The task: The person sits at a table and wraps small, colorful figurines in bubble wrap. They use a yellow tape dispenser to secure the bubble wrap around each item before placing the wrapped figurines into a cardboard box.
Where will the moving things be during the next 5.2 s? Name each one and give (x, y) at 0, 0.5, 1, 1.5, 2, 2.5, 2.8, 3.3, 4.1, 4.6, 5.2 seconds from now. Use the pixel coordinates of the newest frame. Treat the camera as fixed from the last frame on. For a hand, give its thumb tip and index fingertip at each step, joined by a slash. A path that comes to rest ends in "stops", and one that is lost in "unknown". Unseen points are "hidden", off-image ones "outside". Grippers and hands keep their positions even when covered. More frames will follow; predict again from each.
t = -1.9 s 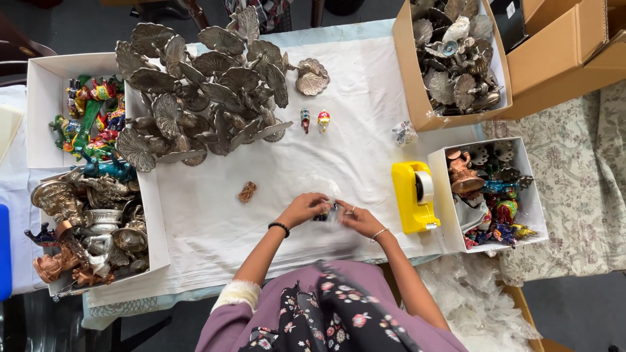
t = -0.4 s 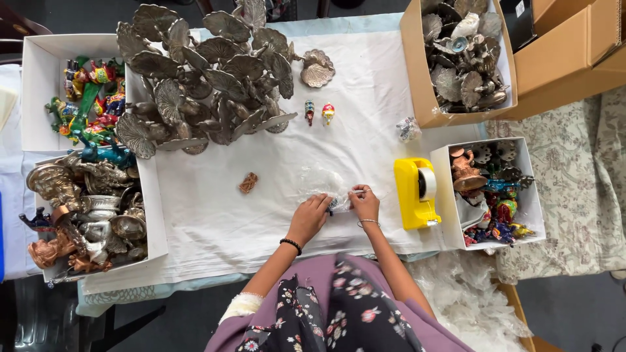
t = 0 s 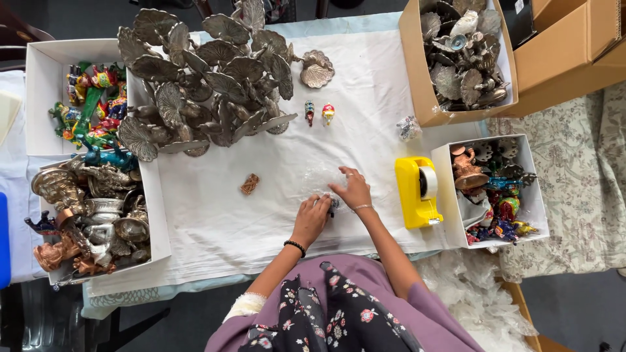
small dark figurine in bubble wrap: (330, 200) (327, 206) (315, 205) (326, 205) (327, 208) (332, 207) (337, 209) (339, 213) (300, 184) stops
left hand: (326, 214)/(330, 199) (324, 214)/(328, 202) (305, 199)/(300, 191) (320, 209)/(319, 194) (317, 201)/(317, 200) (325, 216)/(330, 206) (330, 220)/(329, 211) (332, 214)/(334, 217) (304, 191)/(304, 177) stops
right hand: (333, 182)/(340, 169) (330, 202)/(327, 197) (336, 214)/(322, 210) (345, 211)/(340, 205) (339, 210)/(338, 204) (341, 214)/(333, 209) (358, 224)/(347, 215) (451, 217)/(451, 202) (442, 228)/(451, 229) (439, 227)/(447, 231) (429, 247)/(435, 245)

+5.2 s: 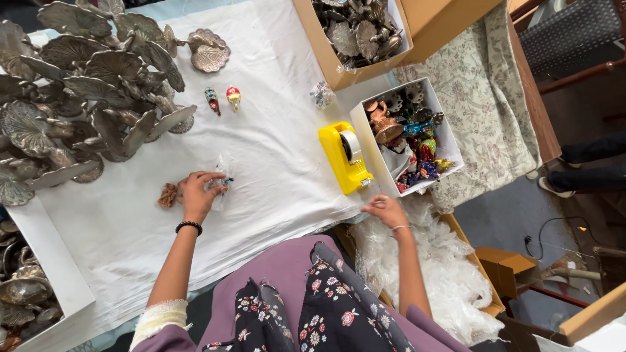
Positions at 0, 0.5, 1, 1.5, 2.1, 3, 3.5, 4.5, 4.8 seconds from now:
small dark figurine in bubble wrap: (221, 183) (231, 178) (224, 181) (215, 182) (220, 187) (220, 187) (220, 186) (230, 191) (237, 189)
left hand: (227, 190)/(224, 179) (229, 192)/(225, 177) (226, 193)/(222, 179) (224, 193)/(225, 178) (206, 195)/(195, 184) (216, 214)/(222, 206) (216, 202)/(218, 196) (230, 203)/(230, 201) (232, 201)/(234, 199)
right hand: (364, 208)/(369, 204) (246, 189)/(244, 178) (225, 182)/(234, 169) (241, 188)/(255, 185) (243, 186)/(254, 186) (236, 204)/(227, 204) (236, 204)/(225, 196) (333, 186)/(329, 183) (376, 187)/(379, 180)

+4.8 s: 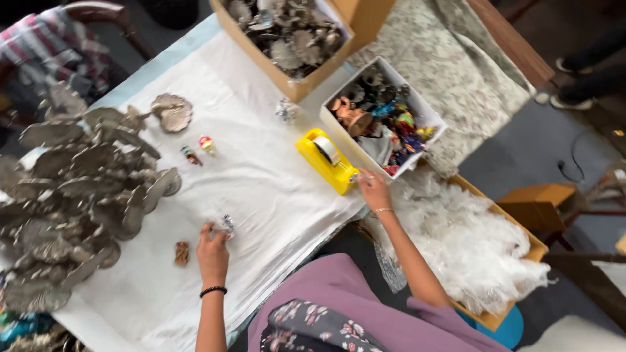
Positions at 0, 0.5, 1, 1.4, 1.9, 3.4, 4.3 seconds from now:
small dark figurine in bubble wrap: (225, 226) (222, 224) (212, 222) (207, 225) (205, 226) (201, 226) (201, 231)
left hand: (224, 238)/(226, 236) (225, 236)/(224, 235) (218, 230)/(215, 230) (214, 232)/(210, 232) (214, 233)/(210, 234) (212, 231)/(207, 232) (324, 154)/(315, 135)
right hand: (359, 176)/(360, 168) (344, 168)/(344, 169) (346, 174)/(344, 179) (346, 184)/(343, 188) (347, 187)/(345, 191) (347, 189)/(346, 186) (344, 188)/(347, 179)

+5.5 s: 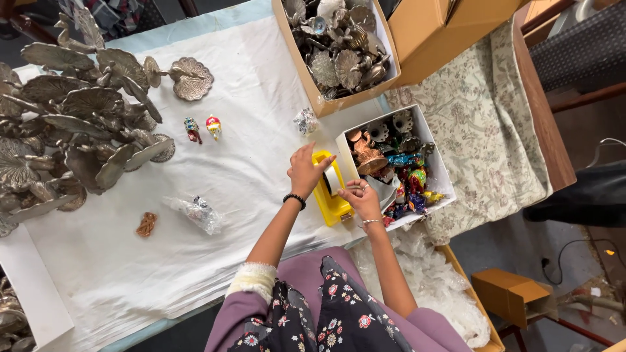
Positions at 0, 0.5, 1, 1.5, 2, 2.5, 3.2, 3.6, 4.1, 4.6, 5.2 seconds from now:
left hand: (336, 162)/(315, 143) (321, 170)/(308, 153) (301, 211)/(294, 204) (339, 232)/(319, 209) (337, 225)/(320, 212) (333, 224)/(317, 222) (315, 203)/(340, 190) (319, 192)/(339, 175) (344, 183)/(339, 176) (343, 193)/(334, 180) (341, 215)/(340, 219)
right hand: (339, 193)/(347, 186) (337, 196)/(345, 191) (345, 206)/(356, 206) (353, 217)/(367, 216) (351, 221)/(366, 221) (350, 224)/(365, 223) (350, 221)/(362, 219) (349, 211)/(361, 211) stops

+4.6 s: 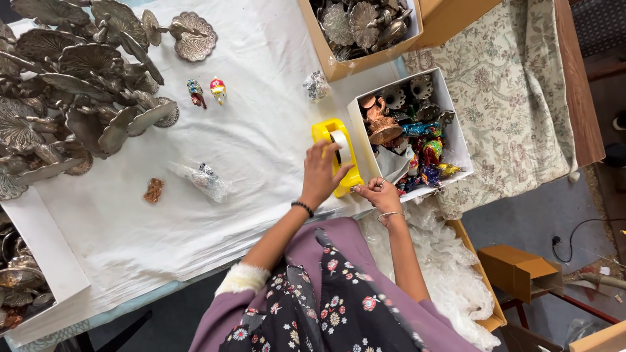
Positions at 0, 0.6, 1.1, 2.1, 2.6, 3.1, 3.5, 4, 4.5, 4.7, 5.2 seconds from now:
small dark figurine in bubble wrap: (203, 180) (203, 180) (203, 180) (203, 180) (203, 180) (203, 180) (203, 180) (193, 178) (187, 175) (190, 176) (184, 176)
left hand: (351, 168)/(342, 153) (349, 190)/(348, 194) (350, 193)/(347, 197) (351, 194)/(349, 198) (340, 195)/(340, 197) (241, 211)/(232, 204) (215, 204)/(205, 191) (200, 205)/(205, 192) (201, 200)/(204, 193) (200, 192)/(195, 185) (190, 189)/(187, 184)
right hand: (358, 188)/(371, 188) (358, 188)/(373, 187) (358, 191)/(375, 191) (359, 190)/(372, 189) (366, 193)/(376, 195) (335, 200)/(348, 201) (254, 195)/(258, 187) (232, 192)/(203, 171) (213, 184)/(195, 186) (205, 186)/(195, 177) (202, 187)/(196, 178)

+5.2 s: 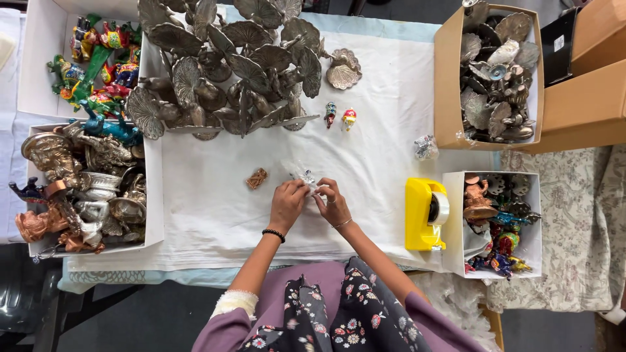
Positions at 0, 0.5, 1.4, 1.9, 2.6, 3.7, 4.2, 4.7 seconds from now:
small dark figurine in bubble wrap: (306, 181) (304, 174) (303, 173) (304, 175) (308, 187) (310, 202) stops
left hand: (305, 194)/(306, 188) (303, 185)/(303, 180) (299, 184)/(293, 156) (302, 183)/(286, 162) (307, 201)/(305, 189) (305, 203)/(309, 199) (312, 207)/(314, 198) (320, 213)/(319, 199)
right hand: (313, 195)/(320, 187) (311, 184)/(323, 161) (306, 175)/(312, 144) (313, 163)/(318, 157) (317, 199)/(318, 185) (318, 202)/(316, 198) (327, 214)/(319, 214) (369, 238)/(363, 232)

